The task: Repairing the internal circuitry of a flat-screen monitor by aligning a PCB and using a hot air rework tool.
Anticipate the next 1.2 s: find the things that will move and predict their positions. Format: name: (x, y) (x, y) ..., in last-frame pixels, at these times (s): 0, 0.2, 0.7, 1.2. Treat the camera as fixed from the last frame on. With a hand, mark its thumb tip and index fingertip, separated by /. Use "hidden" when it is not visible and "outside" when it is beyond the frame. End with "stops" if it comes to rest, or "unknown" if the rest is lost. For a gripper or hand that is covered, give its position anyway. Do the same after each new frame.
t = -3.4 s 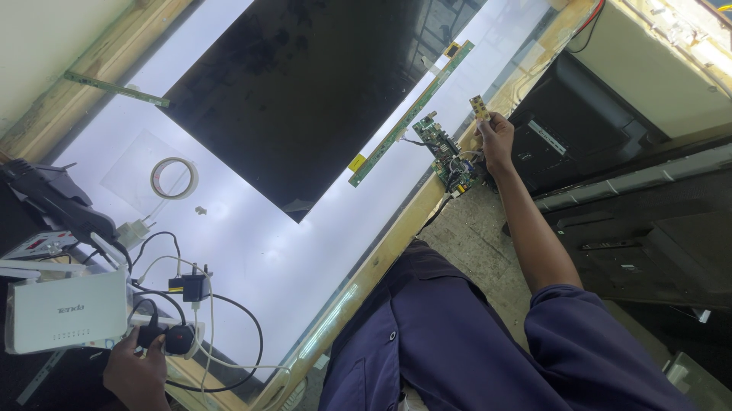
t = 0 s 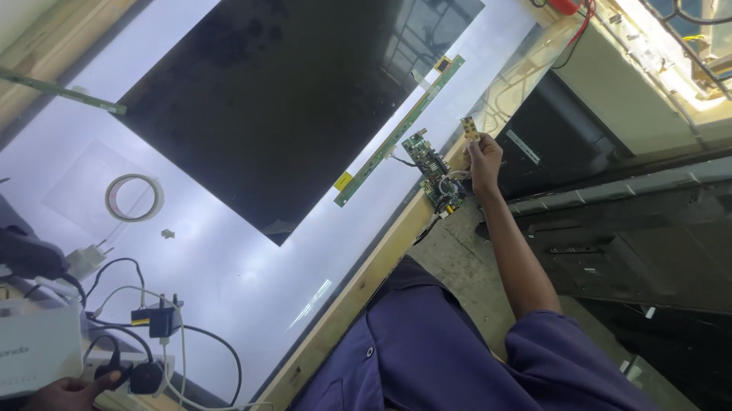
left hand: (124, 370)/(100, 402) (121, 372)/(93, 396) (125, 389)/(94, 369) (141, 383)/(98, 374)

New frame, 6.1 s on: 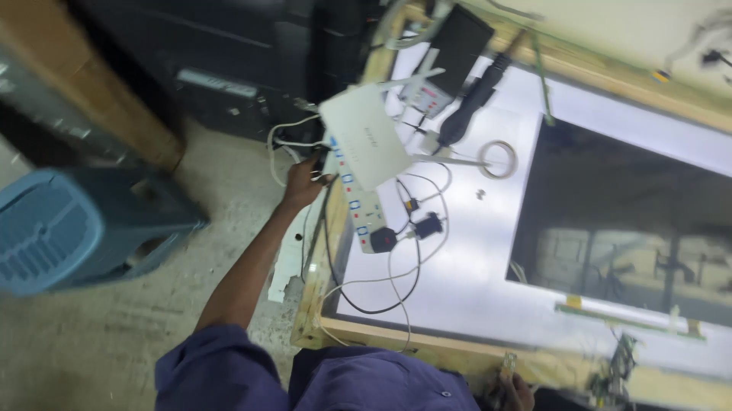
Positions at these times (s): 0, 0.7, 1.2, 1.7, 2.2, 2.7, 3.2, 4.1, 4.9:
small yellow button circuit board: (509, 364) (551, 382) (548, 383) (547, 380) (538, 369) (530, 359) stops
black power plug with cord: (317, 169) (328, 167) (331, 172) (325, 165) (322, 156) stops
left hand: (333, 176)/(327, 150) (342, 176)/(344, 150) (344, 177)/(345, 160) (338, 170)/(336, 154) (327, 161)/(329, 157) (325, 152)/(331, 152) (325, 151)/(330, 151) (320, 151)/(319, 147) (337, 160)/(334, 152)
right hand: (493, 378)/(498, 374) (542, 387)/(539, 383) (540, 389)/(539, 381) (540, 387)/(540, 380) (530, 376)/(529, 368) (520, 364)/(516, 368) (519, 363)/(515, 363) stops

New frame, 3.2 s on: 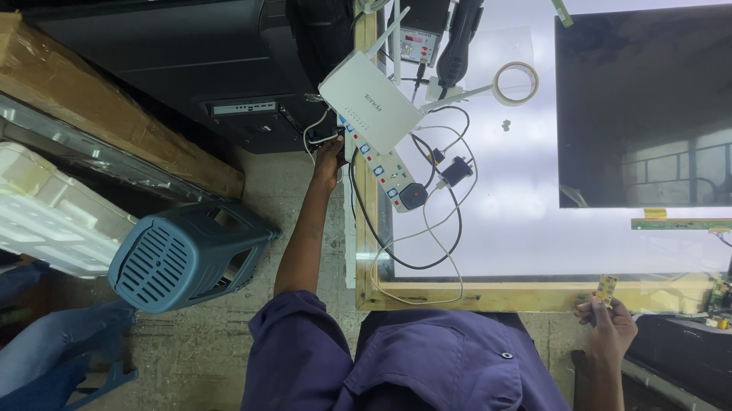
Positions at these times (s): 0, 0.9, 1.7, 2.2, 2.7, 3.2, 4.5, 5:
small yellow button circuit board: (605, 290) (609, 289) (609, 287) (612, 287) (617, 284) (619, 287) outside outside
left hand: (343, 137)/(349, 136) (339, 139)/(339, 136) (355, 141)/(352, 136) (350, 147)/(351, 141) (359, 146)/(360, 138) (363, 146)/(352, 141) (571, 331)/(572, 324) (672, 297)/(678, 287)
right hand: (595, 297)/(592, 299) (598, 296)/(593, 299) (599, 294)/(594, 295) (604, 293)/(601, 291) (609, 291)/(608, 285) (611, 293)/(607, 287) outside outside

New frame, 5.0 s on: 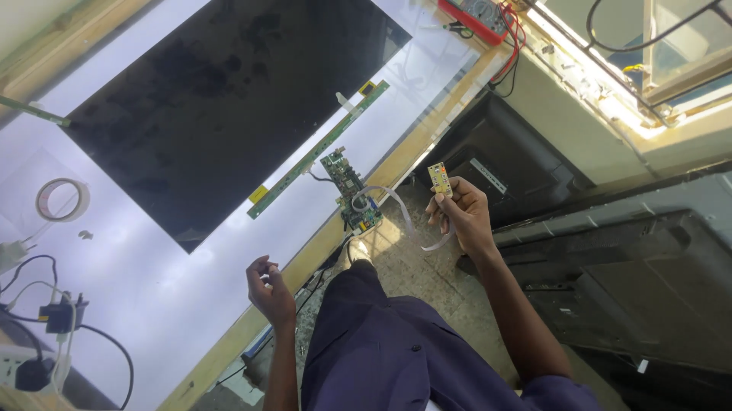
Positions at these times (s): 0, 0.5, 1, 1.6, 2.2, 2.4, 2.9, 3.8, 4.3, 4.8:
small yellow button circuit board: (440, 179) (378, 109) (332, 108) (330, 110) (330, 115) (330, 114) (335, 123) (331, 123) (327, 118) (326, 116)
left hand: (271, 269)/(268, 259) (262, 240)/(265, 233) (270, 234)/(273, 237) (272, 231)/(275, 238) (272, 231)/(275, 239) (273, 233)/(276, 241) (274, 234)/(277, 244) (275, 237)/(277, 245) (270, 237)/(274, 238) (269, 231)/(273, 236)
right hand: (436, 194)/(432, 190) (381, 118)/(380, 122) (339, 112)/(331, 117) (334, 110)/(334, 117) (335, 115)/(330, 124) (335, 114)/(329, 123) (340, 122)/(335, 130) (337, 122)/(332, 129) (331, 114)/(330, 122) (331, 113)/(328, 119)

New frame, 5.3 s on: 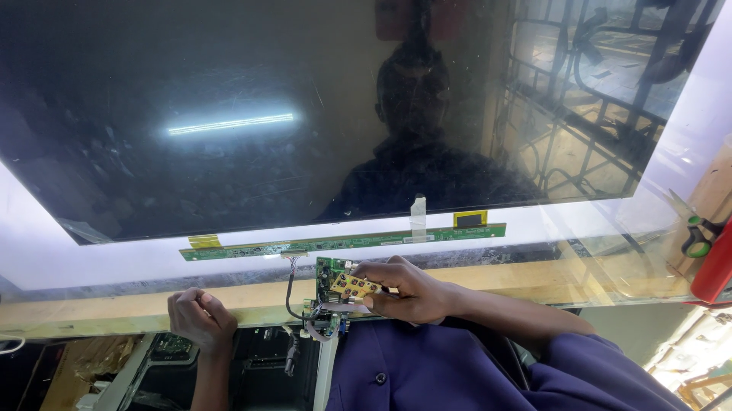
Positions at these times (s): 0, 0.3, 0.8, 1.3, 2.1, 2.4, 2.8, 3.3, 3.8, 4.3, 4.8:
small yellow button circuit board: (356, 288) (356, 288) (355, 287) (356, 286) (353, 308) (347, 309) (354, 303) (336, 303) (355, 301) (368, 273) (370, 280)
right hand: (363, 299)/(354, 292) (362, 300)/(355, 293) (363, 299)/(353, 287) (365, 298)/(356, 291) (348, 312)/(336, 308) (347, 314)/(339, 308) (343, 305)/(342, 297) (338, 311)/(327, 302) (354, 311)/(340, 299) (375, 292)/(356, 286) (376, 298)/(356, 291)

